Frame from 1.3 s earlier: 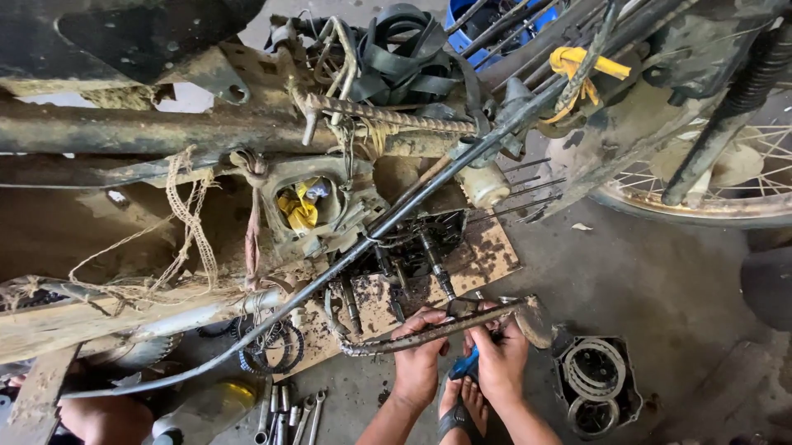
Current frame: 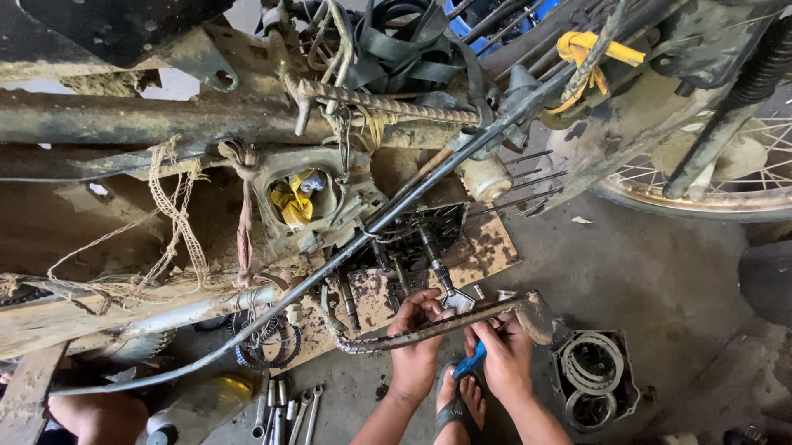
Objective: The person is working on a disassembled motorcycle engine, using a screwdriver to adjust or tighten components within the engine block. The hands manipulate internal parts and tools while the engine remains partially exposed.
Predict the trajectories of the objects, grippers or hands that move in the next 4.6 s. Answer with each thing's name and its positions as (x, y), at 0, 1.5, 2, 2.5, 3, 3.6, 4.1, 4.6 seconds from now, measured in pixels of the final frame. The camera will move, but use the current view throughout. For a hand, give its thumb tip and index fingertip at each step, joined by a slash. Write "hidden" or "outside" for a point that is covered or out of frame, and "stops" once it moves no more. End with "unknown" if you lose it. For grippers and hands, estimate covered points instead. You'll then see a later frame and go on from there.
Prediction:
small metal mesh filter screen: (459, 302) (462, 303) (457, 305) (459, 306) (455, 317) stops
left hand: (446, 322)/(438, 302) (439, 334)/(436, 316) (446, 331)/(441, 318) (440, 327)/(441, 300) (440, 330)/(442, 311) stops

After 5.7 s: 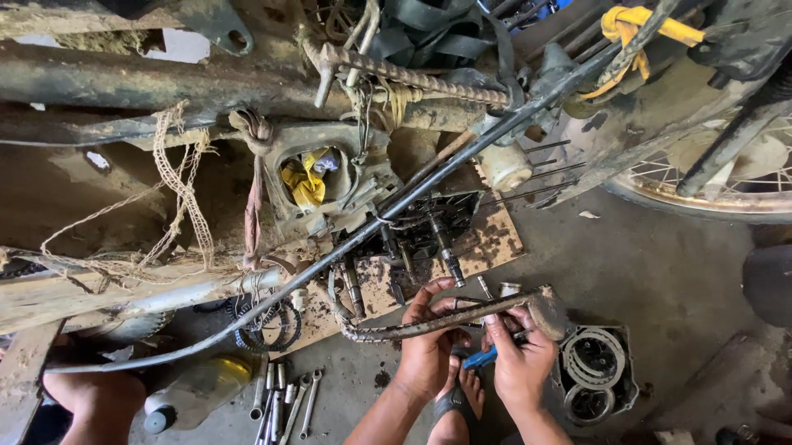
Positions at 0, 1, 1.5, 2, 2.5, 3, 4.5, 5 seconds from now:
blue-handled utility knife: (488, 355) (571, 321) (604, 344) (576, 340) (454, 317) (425, 303) hidden hidden
left hand: (457, 315)/(450, 283) (444, 319)/(440, 299) (429, 317)/(430, 298) (405, 297)/(404, 288) (416, 286)/(411, 285) (432, 281)/(416, 277) (425, 258)/(407, 264) (426, 263)/(409, 266)
right hand: (490, 317)/(494, 308) (553, 331)/(567, 324) (593, 362)/(609, 355) (553, 362)/(565, 353) (448, 313)/(450, 311) (431, 289)/(424, 285) (424, 258)/(418, 269) (424, 259)/(418, 266)

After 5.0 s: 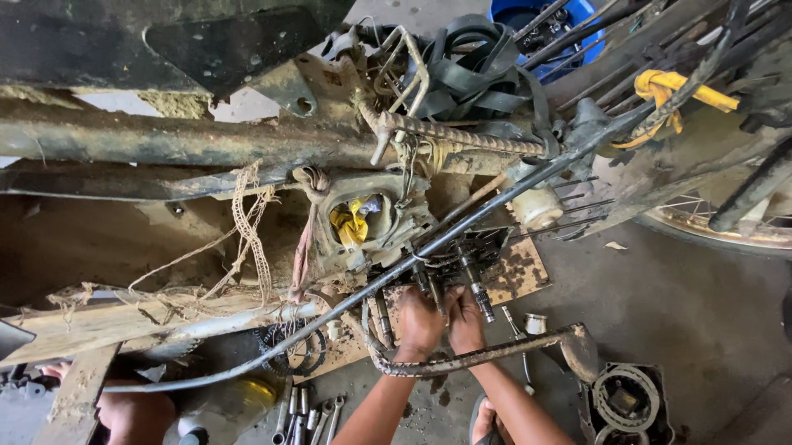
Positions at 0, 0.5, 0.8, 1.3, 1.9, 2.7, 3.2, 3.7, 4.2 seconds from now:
blue-handled utility knife: hidden hidden hidden hidden hidden hidden (428, 323) (445, 313) (448, 304)
left hand: (452, 294)/(434, 296) (446, 290)/(425, 289) (443, 295)/(425, 282) (432, 298)/(425, 286) (442, 295)/(425, 287) (445, 290)/(432, 283) (428, 296)/(416, 286) (415, 306)/(405, 286) (426, 293)/(417, 285)
right hand: (450, 290)/(444, 296) (450, 290)/(442, 293) (448, 288)/(441, 298) (441, 290)/(432, 299) (446, 289)/(438, 299) (450, 289)/(441, 296) (435, 307)/(425, 299) (461, 293)/(450, 297) (465, 285)/(461, 283)

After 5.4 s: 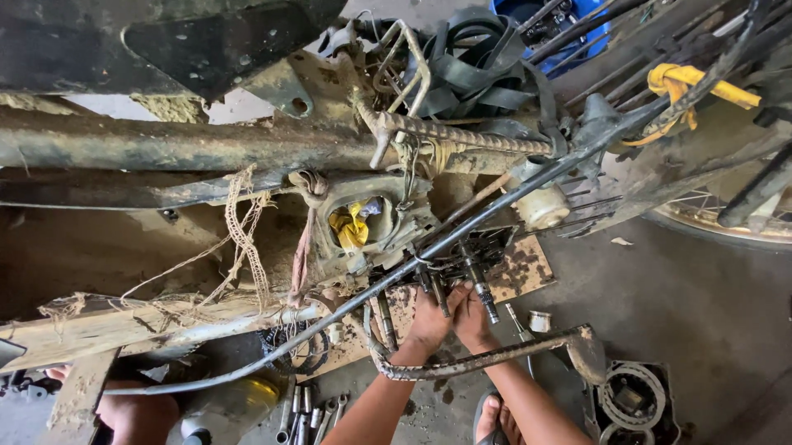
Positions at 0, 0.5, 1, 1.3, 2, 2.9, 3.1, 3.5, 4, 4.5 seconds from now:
left hand: (469, 292)/(461, 287) (471, 287)/(467, 286) (469, 288)/(466, 289) (466, 288)/(455, 286) (469, 296)/(467, 289) (464, 288)/(461, 291) (462, 289)/(459, 294) (456, 289)/(450, 294) (465, 289)/(460, 289) (451, 291)/(441, 296)
right hand: (458, 289)/(451, 295) (469, 293)/(470, 296) (469, 299)/(473, 288) (467, 298)/(470, 292) (464, 298)/(457, 291) (460, 298)/(462, 283) (457, 306)/(453, 288) (451, 292)/(444, 294) (457, 295)/(453, 293) (448, 290)/(443, 294)

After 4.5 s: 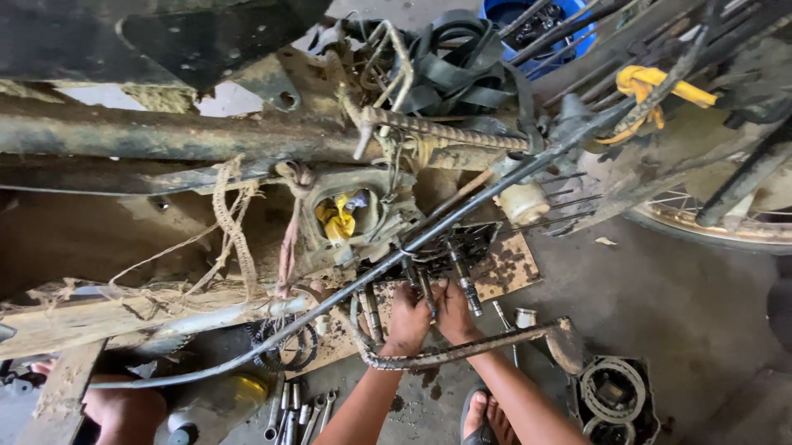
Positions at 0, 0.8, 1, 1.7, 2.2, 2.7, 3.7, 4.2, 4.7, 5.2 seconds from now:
left hand: (440, 286)/(431, 292) (441, 284)/(430, 285) (432, 288)/(421, 285) (440, 300)/(436, 293) (453, 284)/(452, 284) (452, 284)/(448, 289) (456, 285)/(452, 283) (444, 286)/(428, 290) (429, 288)/(417, 285) (424, 290)/(414, 282)
right hand: (438, 286)/(433, 290) (441, 284)/(437, 289) (437, 285)/(435, 293) (440, 299)/(434, 294) (456, 291)/(456, 287) (451, 291)/(452, 291) (450, 292)/(447, 287) (443, 284)/(439, 295) (428, 291)/(426, 298) (425, 292)/(421, 296)

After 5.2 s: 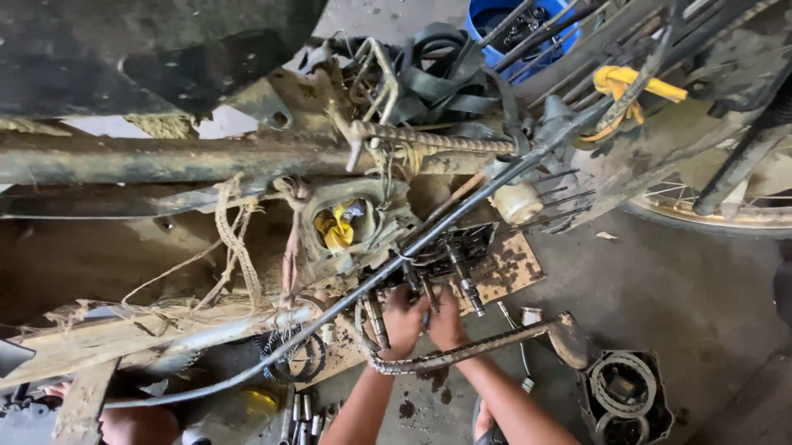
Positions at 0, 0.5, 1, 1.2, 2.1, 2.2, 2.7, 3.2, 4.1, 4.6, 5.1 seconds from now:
left hand: (427, 293)/(417, 286) (424, 295)/(418, 287) (427, 290)/(414, 292) (414, 295)/(412, 289) (412, 296)/(408, 289) (412, 296)/(408, 290) (413, 299)/(412, 291) (412, 298)/(408, 292) (411, 298)/(406, 290) (405, 300)/(399, 292) (396, 303)/(386, 290)
right hand: (428, 295)/(425, 300) (427, 295)/(423, 297) (428, 289)/(423, 293) (415, 297)/(409, 296) (412, 298)/(406, 297) (412, 298)/(407, 298) (419, 302)/(416, 293) (415, 301)/(414, 297) (416, 298)/(412, 293) (414, 305)/(408, 290) (398, 301)/(391, 297)

